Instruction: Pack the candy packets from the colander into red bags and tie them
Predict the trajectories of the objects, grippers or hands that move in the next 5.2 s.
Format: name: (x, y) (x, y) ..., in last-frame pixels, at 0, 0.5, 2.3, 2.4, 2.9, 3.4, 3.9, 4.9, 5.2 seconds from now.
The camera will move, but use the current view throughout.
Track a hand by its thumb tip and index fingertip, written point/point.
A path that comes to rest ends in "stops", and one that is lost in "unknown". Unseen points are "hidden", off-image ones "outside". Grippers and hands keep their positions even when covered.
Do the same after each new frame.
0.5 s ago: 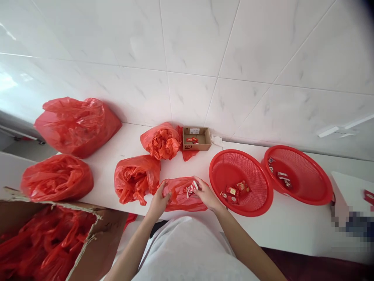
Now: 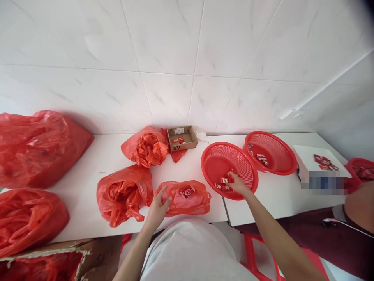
red plastic bag: (183, 198) (184, 198) (183, 198) (183, 197) (181, 195) (179, 193) (180, 193) (175, 169) (182, 179)
handful of red and gold candy packets: (226, 182) hidden (174, 196) (174, 196) (174, 196) (174, 196) hidden hidden hidden
small red candy packet: hidden hidden (229, 173) (228, 174) (186, 193) hidden hidden hidden hidden
left hand: (171, 197)/(167, 186) (168, 204)/(164, 193) (168, 194)/(163, 185) (169, 193)/(163, 184) (169, 191)/(163, 182) (164, 195)/(156, 182) (156, 183)/(156, 186) (184, 170)/(180, 152) (187, 159)/(187, 159)

